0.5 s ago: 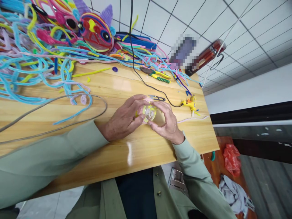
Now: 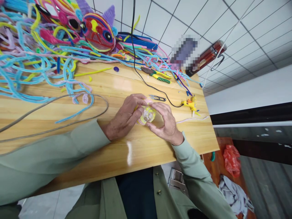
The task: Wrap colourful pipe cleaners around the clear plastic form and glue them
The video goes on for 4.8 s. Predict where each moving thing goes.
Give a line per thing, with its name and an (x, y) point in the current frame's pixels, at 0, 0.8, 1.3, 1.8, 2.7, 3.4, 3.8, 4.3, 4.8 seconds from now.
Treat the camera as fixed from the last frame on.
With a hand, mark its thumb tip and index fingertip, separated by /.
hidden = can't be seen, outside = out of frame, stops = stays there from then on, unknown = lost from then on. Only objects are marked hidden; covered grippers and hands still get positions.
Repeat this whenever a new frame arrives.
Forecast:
left hand: (142, 109)/(147, 107) (139, 109)/(147, 106) (141, 113)/(149, 105) (141, 115)/(149, 104) (143, 117)/(145, 107) (143, 119)/(148, 106) (144, 120)/(148, 105) (145, 119)/(149, 105) (142, 115)/(149, 106)
right hand: (146, 124)/(151, 105) (145, 124)/(152, 105) (146, 123)/(153, 104) (147, 123)/(154, 104) (152, 121)/(153, 101) (152, 121)/(155, 100) (152, 120)/(154, 101) (148, 121)/(152, 101) (147, 121)/(152, 101)

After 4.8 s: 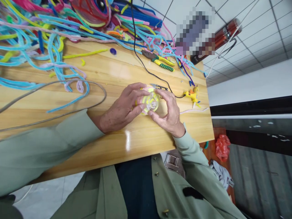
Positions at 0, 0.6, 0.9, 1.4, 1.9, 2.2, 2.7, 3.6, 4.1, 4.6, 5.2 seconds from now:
clear plastic form wrapped in yellow and pink pipe cleaners: (149, 102) (149, 104) (149, 104) (149, 103) (151, 103) (150, 104) (150, 103) (149, 104) (148, 105) stops
left hand: (143, 105)/(151, 95) (143, 110)/(152, 98) (142, 111)/(154, 100) (142, 111)/(152, 100) (143, 112)/(151, 101) (142, 112)/(150, 100) (143, 112)/(151, 101) (145, 112)/(150, 100) (143, 112)/(149, 104) (143, 115)/(152, 105) (143, 116)/(150, 104)
right hand: (148, 111)/(154, 90) (148, 116)/(156, 94) (147, 116)/(158, 93) (148, 115)/(161, 93) (148, 116)/(160, 93) (149, 115)/(159, 95) (149, 116)/(158, 97) (149, 116)/(157, 95) (146, 117)/(154, 96) (148, 119)/(153, 99) (147, 118)/(160, 92)

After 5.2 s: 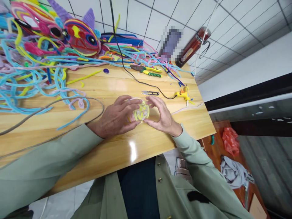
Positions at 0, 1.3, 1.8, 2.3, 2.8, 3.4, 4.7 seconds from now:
clear plastic form wrapped in yellow and pink pipe cleaners: (140, 111) (138, 110) (136, 108) (133, 106) stops
left hand: (139, 121)/(142, 108) (132, 116)/(141, 99) (135, 115)/(137, 97) (133, 111)/(135, 94) (135, 113)/(133, 94) (130, 111)/(133, 94) (135, 113)/(136, 93)
right hand: (142, 122)/(147, 97) (139, 118)/(139, 90) (144, 117)/(141, 89) (141, 113)/(138, 103) (140, 113)/(136, 105) (140, 112)/(134, 105) (140, 113)/(137, 109)

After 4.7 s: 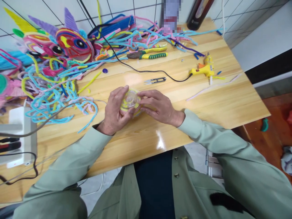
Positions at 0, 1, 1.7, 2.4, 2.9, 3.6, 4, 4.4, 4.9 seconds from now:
clear plastic form wrapped in yellow and pink pipe cleaners: (130, 102) (130, 101) (131, 101) (134, 103) (138, 104) (135, 106) (136, 103) (133, 103) (133, 101)
yellow hot glue gun: (204, 70) (204, 70) (204, 70) (199, 68) (199, 65) (211, 58) (224, 47) (174, 61) (168, 84)
left hand: (134, 110)/(128, 87) (131, 108)/(127, 85) (136, 108)/(130, 87) (138, 109)/(134, 90) (139, 111)/(138, 93) (138, 110)/(136, 94) (138, 110)/(136, 92) (137, 110)/(133, 89) (138, 110)/(134, 88)
right hand: (141, 108)/(137, 104) (135, 109)/(137, 105) (142, 113)/(138, 103) (199, 63)/(192, 78) (195, 68)/(193, 73) (204, 62)/(204, 68) (195, 66)/(201, 71) (175, 83)/(172, 81) (173, 98)/(169, 98)

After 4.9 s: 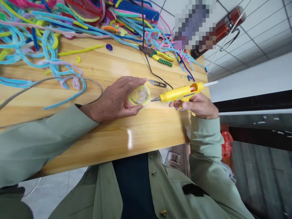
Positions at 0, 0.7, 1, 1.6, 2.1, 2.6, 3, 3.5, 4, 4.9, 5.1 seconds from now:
yellow hot glue gun: (182, 94) (176, 100) (175, 102) stops
right hand: (182, 107)/(173, 105) (174, 112)/(170, 109) (173, 112)/(171, 108) (172, 114)/(170, 110) (172, 113)/(169, 110) (172, 114)/(169, 110) (172, 113)/(169, 108) (172, 113)/(169, 110) stops

